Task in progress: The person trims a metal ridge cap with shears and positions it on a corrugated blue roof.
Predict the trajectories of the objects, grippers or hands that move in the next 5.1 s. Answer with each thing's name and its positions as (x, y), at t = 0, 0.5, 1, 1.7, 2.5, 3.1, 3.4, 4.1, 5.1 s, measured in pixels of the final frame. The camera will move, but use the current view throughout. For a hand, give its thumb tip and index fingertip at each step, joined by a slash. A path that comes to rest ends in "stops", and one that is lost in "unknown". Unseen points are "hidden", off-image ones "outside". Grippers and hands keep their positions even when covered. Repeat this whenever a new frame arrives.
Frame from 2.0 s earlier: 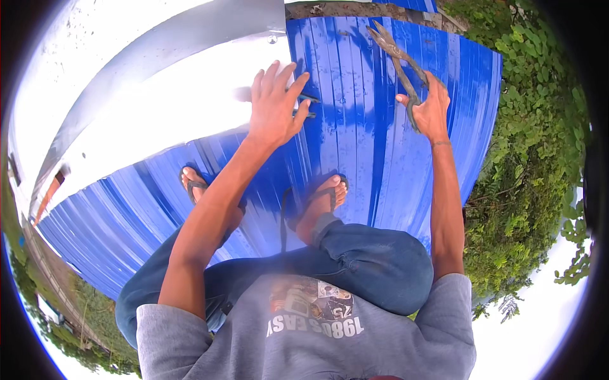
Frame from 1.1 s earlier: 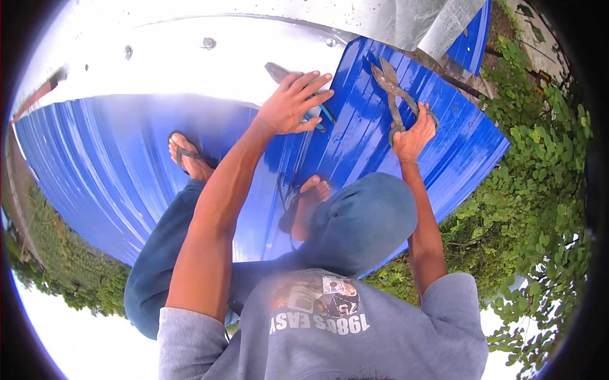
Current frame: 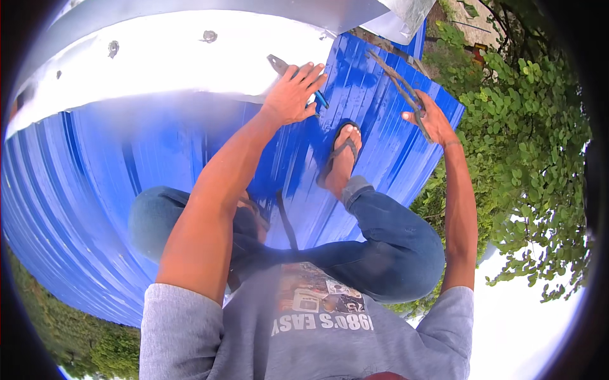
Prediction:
large rusty metal shears: (402, 87) (389, 66) (392, 56) (382, 59) (383, 58) (383, 58) (382, 58) (389, 55) (384, 52)
left hand: (315, 101)/(325, 74) (357, 54)/(362, 53) (340, 37)/(349, 35) (339, 34)/(345, 31) (338, 35)/(346, 31) (338, 35)/(347, 31) (339, 36)/(346, 31) (337, 37)/(346, 32) (334, 39)/(345, 33)
right hand: (402, 117)/(419, 94) (391, 94)/(397, 64) (396, 82)/(400, 59) (383, 86)/(394, 68) (384, 85)/(391, 67) (387, 78)/(393, 72) (384, 83)/(395, 74) (389, 80)/(395, 59) (386, 73)/(392, 55)

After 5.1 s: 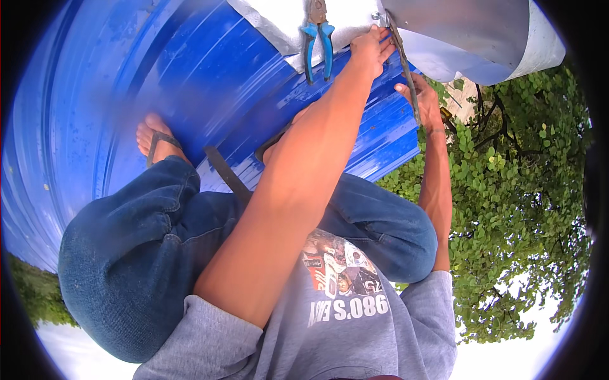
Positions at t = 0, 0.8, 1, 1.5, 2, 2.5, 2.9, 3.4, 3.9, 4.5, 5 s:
large rusty metal shears: (405, 66) (402, 65) (402, 64) (400, 60) (396, 54) (393, 51) (398, 51) (398, 49) (398, 47) (395, 48) (399, 64)
left hand: (374, 23)/(384, 27) (376, 25)/(384, 28) (376, 26)/(385, 29) (390, 28)/(396, 37) (407, 56)/(397, 57) (403, 54)/(390, 58) (410, 51)/(401, 54) (410, 49)/(408, 59) (411, 49)/(410, 56) (406, 51)/(396, 58) (408, 61)/(379, 57)
right hand: (395, 84)/(406, 73) (398, 78)/(404, 76) (388, 75)/(401, 73) (393, 72)/(402, 68) (392, 76)/(399, 60) (389, 76)/(395, 67) (396, 73)/(404, 62) (394, 74)/(402, 59) (397, 69)/(406, 56) (394, 73)/(401, 59) (384, 81)/(404, 75)

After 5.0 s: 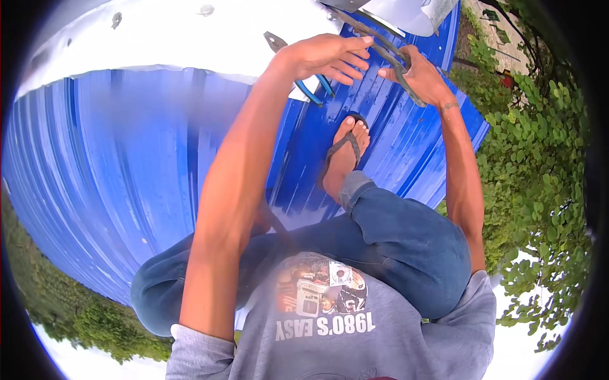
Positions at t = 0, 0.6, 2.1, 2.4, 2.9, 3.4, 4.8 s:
large rusty metal shears: (381, 47) (353, 83) (358, 105) stops
long curled silver ridge cap sheet: (400, 13) (400, 13) outside outside outside outside outside
left hand: (372, 40)/(362, 53) (166, 56)/(158, 58) (263, 40)/(253, 37) (264, 37)/(255, 33) (286, 24)/(295, 0) (301, 12)/outside outside
right hand: (380, 71)/(403, 54) (359, 110)/(376, 86) outside outside outside outside outside

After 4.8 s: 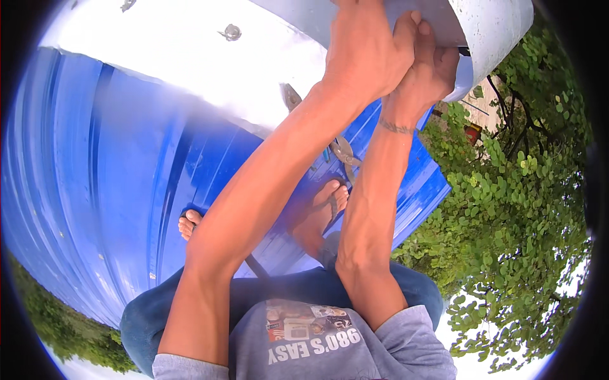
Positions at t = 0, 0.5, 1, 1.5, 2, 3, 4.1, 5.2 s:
long curled silver ridge cap sheet: (438, 19) outside outside outside outside (484, 47) outside (422, 23)
left hand: (405, 16)/outside (363, 41)/outside unknown
right hand: (428, 27)/(429, 22) (371, 40)/(397, 36) unknown

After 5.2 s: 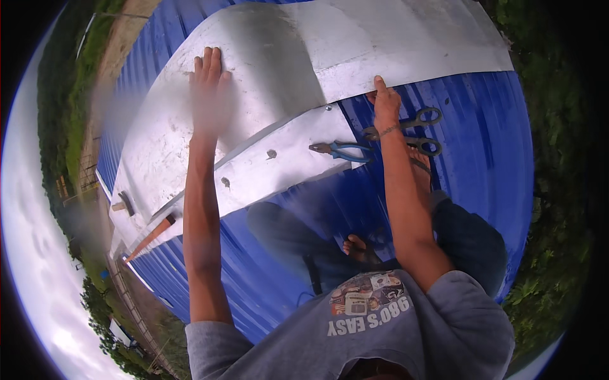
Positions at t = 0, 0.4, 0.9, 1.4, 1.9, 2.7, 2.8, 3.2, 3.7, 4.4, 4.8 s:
long curled silver ridge cap sheet: (276, 66) (269, 69) (272, 63) (258, 65) (263, 63) (213, 92) (209, 93) (212, 96) (217, 91) (239, 79) (257, 61)
right hand: (379, 73)/(373, 83) (370, 75)/(361, 86) (403, 61)/(393, 62) (441, 26)/(431, 25) (410, 41)/(408, 60) outside outside (458, 4)/(451, 11) (441, 10)/(431, 12) (429, 33)/(431, 49) (452, 21)/(437, 22)

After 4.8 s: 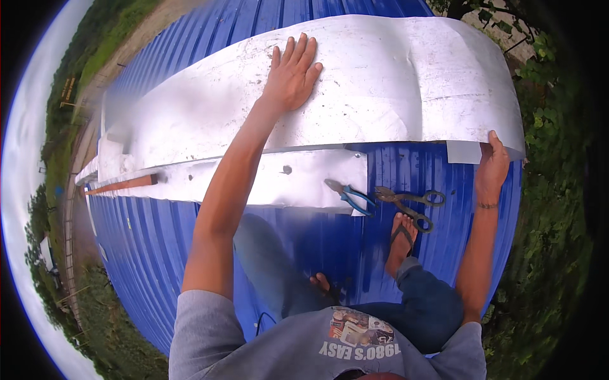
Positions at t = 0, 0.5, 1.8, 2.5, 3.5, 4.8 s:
large rusty metal shears: (408, 203) (408, 203) (442, 248) (438, 257) (467, 205) (480, 195)
long curled silver ridge cap sheet: (333, 85) (358, 83) (360, 82) (348, 93) stops
right hand: (492, 132)/(481, 128) (474, 130)/(462, 128) (429, 267)/(440, 257) (398, 228)/(401, 215) (465, 234)/(457, 213) (471, 213)/(463, 210)

